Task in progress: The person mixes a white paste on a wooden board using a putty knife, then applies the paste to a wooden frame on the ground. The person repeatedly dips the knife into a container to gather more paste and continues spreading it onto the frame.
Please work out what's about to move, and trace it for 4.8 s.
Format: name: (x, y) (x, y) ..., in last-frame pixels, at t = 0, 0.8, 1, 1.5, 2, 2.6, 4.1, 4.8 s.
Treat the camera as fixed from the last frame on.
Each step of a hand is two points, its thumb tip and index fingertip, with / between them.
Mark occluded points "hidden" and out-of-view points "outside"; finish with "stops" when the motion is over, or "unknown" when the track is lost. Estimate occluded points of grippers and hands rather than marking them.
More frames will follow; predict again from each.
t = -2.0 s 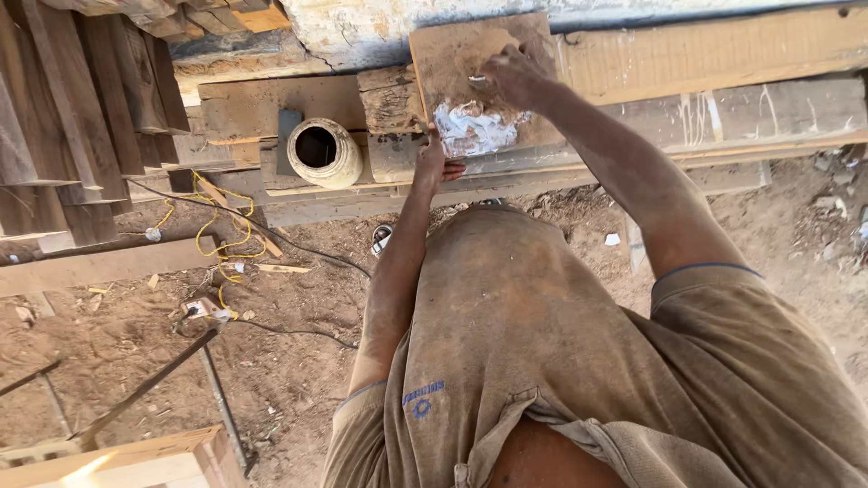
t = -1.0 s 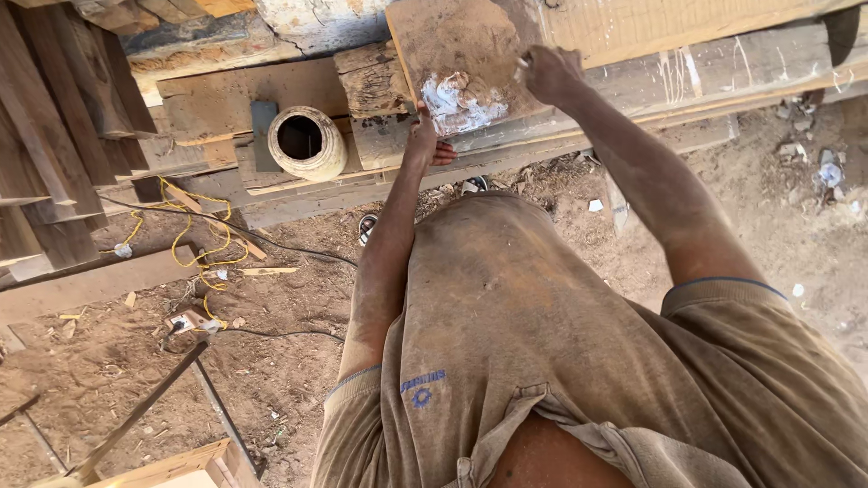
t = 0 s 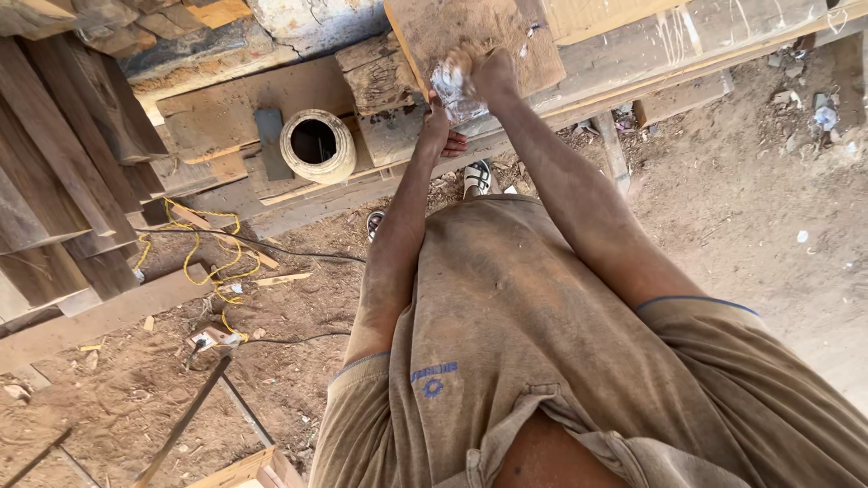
small flat putty knife: (464, 68) (474, 90) (498, 71) (507, 68) (512, 88) (492, 45) (511, 18) (491, 60)
right hand: (485, 78)/(486, 71) (485, 103)/(472, 101) (506, 67)/(495, 73) (512, 65)/(502, 71) (532, 97)/(515, 93) (492, 41)/(482, 34) (523, 15)/(508, 14) (498, 45)/(499, 51)

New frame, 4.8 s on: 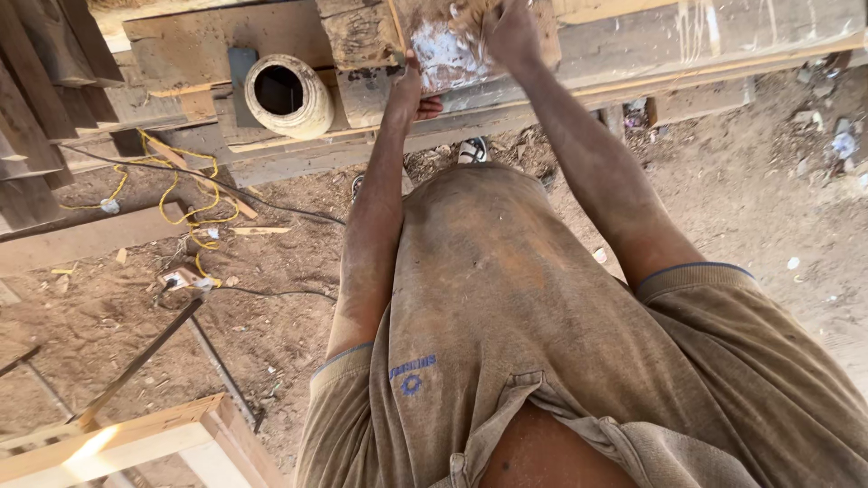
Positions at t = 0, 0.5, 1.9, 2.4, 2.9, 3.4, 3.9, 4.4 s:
small flat putty knife: (486, 27) (481, 23) (461, 37) (467, 6) (489, 61) (524, 22) (494, 82) (514, 60)
left hand: (408, 55)/(433, 82) (406, 57)/(418, 74) (402, 46)/(412, 68) (407, 49)/(422, 75) (405, 53)/(417, 72) (405, 51)/(413, 74) (403, 49)/(416, 74) (404, 48)/(414, 67)
right hand: (494, 11)/(495, 19) (491, 28)/(479, 20) (473, 56)/(454, 55) (494, 31)/(484, 11) (501, 68)/(486, 67) (541, 23)/(538, 12) (504, 94)/(511, 86) (518, 86)/(522, 69)

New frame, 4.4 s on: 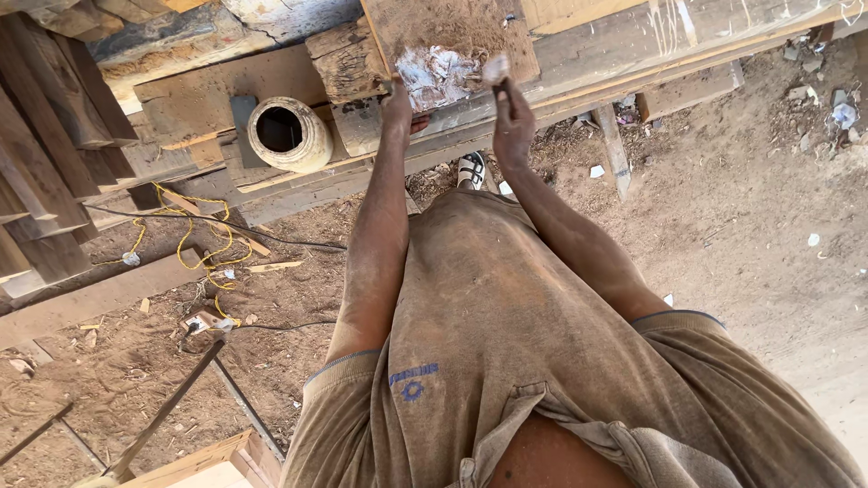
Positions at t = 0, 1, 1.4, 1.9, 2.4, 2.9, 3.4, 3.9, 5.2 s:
small flat putty knife: (496, 75) (466, 65) (466, 73) (466, 84) (466, 89) (485, 108) (457, 104) (466, 76) (525, 74)
left hand: (392, 76)/(403, 93) (391, 48)/(399, 63) (390, 41)/(399, 59) (392, 45)/(400, 64) (396, 49)/(402, 67) (396, 51)/(405, 64) (394, 50)/(400, 73) (395, 49)/(401, 69) (331, 97)/(331, 92)
right hand: (503, 97)/(505, 81) (472, 97)/(463, 72) (468, 101)/(458, 76) (465, 117)/(460, 87) (463, 125)/(461, 95) (498, 125)/(494, 112) (467, 107)/(463, 101) (478, 101)/(471, 76) (539, 81)/(529, 64)

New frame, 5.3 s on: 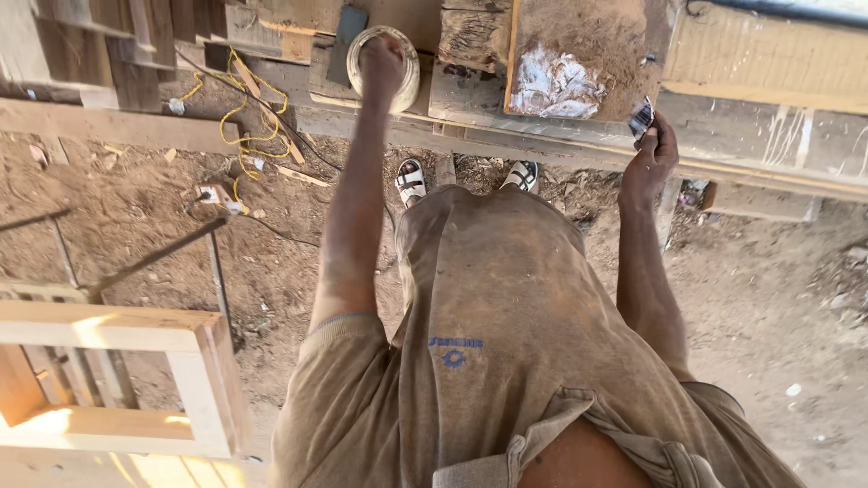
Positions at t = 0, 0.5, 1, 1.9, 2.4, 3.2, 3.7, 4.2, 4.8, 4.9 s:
small flat putty knife: (642, 119) (631, 169) (610, 193) (609, 178) (639, 175) (598, 93) (579, 80) (573, 78) (580, 92) (591, 82)
left hand: (391, 46)/(401, 50) (386, 70)/(388, 74) (386, 71)/(382, 72) (546, 40)/(538, 56) (587, 73)/(592, 75) (513, 83)/(503, 71) (521, 89)/(519, 91) stops
right hand: (652, 132)/(651, 113) (637, 182)/(641, 165) (617, 211)/(622, 193) (616, 194)/(617, 179) (647, 192)/(646, 176) (603, 97)/(594, 102) (591, 84)/(583, 80) (579, 87)/(571, 86) (592, 91)/(582, 84) (599, 80)/(587, 72)

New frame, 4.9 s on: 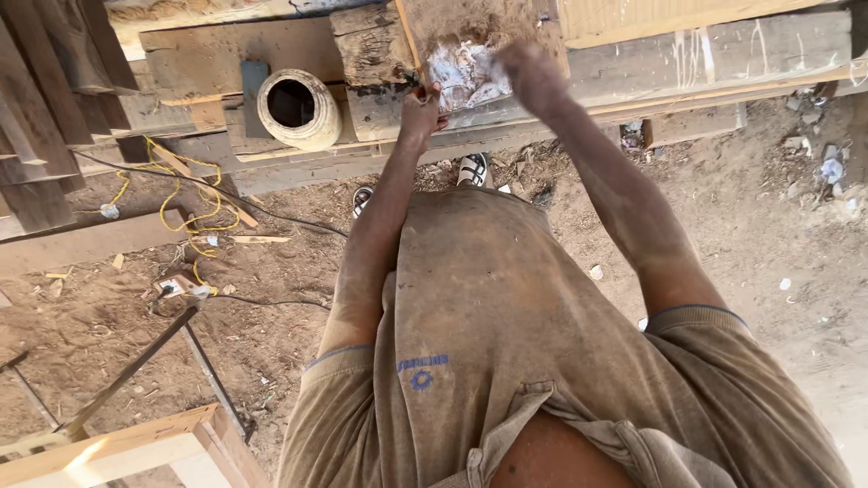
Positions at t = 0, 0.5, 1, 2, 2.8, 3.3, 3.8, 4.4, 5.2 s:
small flat putty knife: (496, 62) (490, 24) (493, 16) (501, 26) (494, 85) (490, 43) (476, 100) (504, 101) (484, 88)
right hand: (503, 59)/(490, 55) (497, 13)/(485, 14) (491, 25)/(485, 16) (509, 19)/(505, 33) (500, 79)/(507, 75) (501, 56)/(496, 41) (494, 120)/(469, 107) (510, 104)/(507, 94) (487, 116)/(479, 96)

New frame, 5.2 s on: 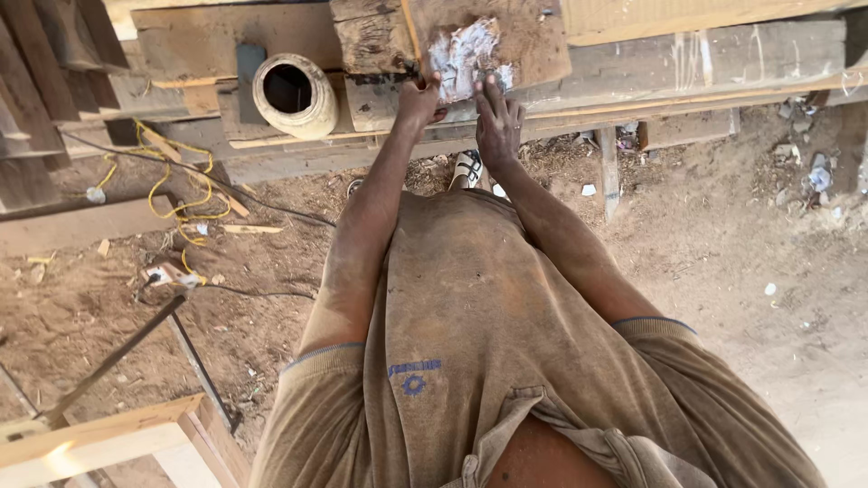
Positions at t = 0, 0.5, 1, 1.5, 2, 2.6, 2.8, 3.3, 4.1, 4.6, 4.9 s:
small flat putty knife: (483, 81) (485, 95) (484, 62) (446, 39) (441, 50) (458, 36) (449, 64) (504, 76) (469, 50) (466, 35) (484, 76)
left hand: (439, 77)/(443, 87) (435, 76)/(437, 89) (438, 74)/(425, 76) (429, 77)/(432, 79) (428, 79)/(431, 80) (428, 76)/(436, 81) (430, 74)/(439, 78) (431, 74)/(436, 83) stops
right hand: (485, 110)/(478, 89) (478, 129)/(474, 102) (500, 70)/(484, 60) (466, 46)/(442, 50) (465, 57)/(445, 62) (484, 45)/(456, 33) (472, 107)/(448, 69) (508, 70)/(517, 68) (487, 62)/(467, 51) (479, 25)/(470, 36) (505, 74)/(490, 74)

